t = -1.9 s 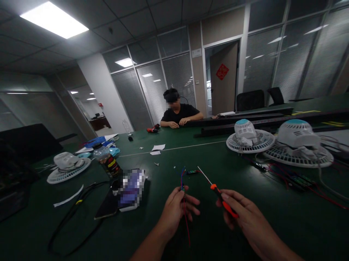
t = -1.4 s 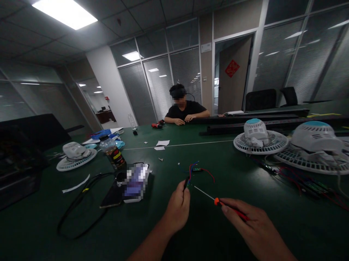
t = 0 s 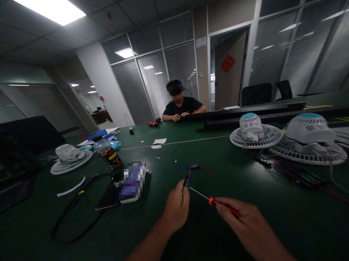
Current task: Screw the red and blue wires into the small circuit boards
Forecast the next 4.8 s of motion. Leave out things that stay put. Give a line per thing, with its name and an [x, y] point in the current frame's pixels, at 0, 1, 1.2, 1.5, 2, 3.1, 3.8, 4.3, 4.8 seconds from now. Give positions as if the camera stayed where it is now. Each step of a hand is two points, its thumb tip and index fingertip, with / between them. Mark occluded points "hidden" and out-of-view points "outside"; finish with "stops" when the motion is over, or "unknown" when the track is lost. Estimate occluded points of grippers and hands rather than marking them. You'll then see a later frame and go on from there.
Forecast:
left hand: [188, 187]/[192, 183] [189, 189]/[189, 179] stops
right hand: [217, 203]/[208, 201] [223, 195]/[219, 189] [220, 195]/[220, 186] [224, 192]/[220, 186] [232, 188]/[222, 188] [225, 193]/[225, 185] [229, 190]/[225, 185] [230, 190]/[226, 183] [227, 193]/[223, 185]

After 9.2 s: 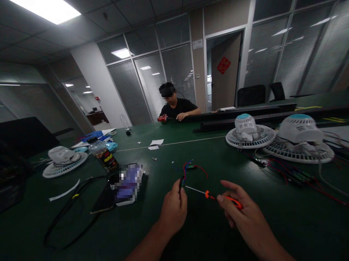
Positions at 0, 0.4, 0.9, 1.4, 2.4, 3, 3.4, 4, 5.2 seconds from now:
right hand: [220, 191]/[220, 184] [221, 192]/[220, 184] [221, 190]/[221, 183] [220, 193]/[219, 184] [218, 196]/[216, 190] [219, 192]/[211, 193] stops

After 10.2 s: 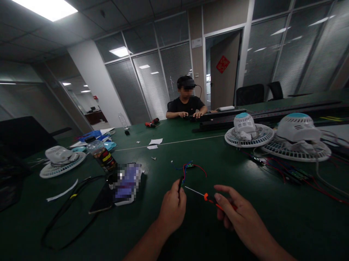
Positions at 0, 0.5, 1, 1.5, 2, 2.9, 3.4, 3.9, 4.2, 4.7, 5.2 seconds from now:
right hand: [217, 193]/[214, 189] [218, 190]/[218, 184] [222, 188]/[217, 186] [218, 190]/[218, 183] [217, 191]/[221, 182] [218, 193]/[216, 187] [221, 189]/[217, 187] [220, 189]/[217, 186] [221, 189]/[217, 186] [224, 187]/[219, 184] [219, 190]/[221, 182]

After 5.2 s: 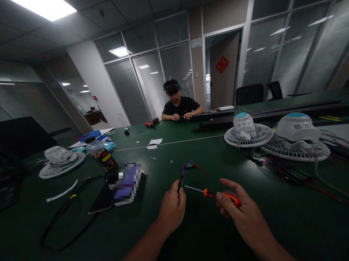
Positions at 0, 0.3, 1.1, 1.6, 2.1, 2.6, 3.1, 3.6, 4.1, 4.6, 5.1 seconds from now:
right hand: [219, 190]/[220, 182] [225, 186]/[217, 185] [223, 186]/[217, 186] [218, 189]/[217, 186] [225, 186]/[217, 184] [219, 191]/[220, 183] [218, 191]/[218, 184] [223, 187]/[217, 185] [219, 190]/[219, 183] [218, 191]/[219, 183] [225, 185]/[220, 183]

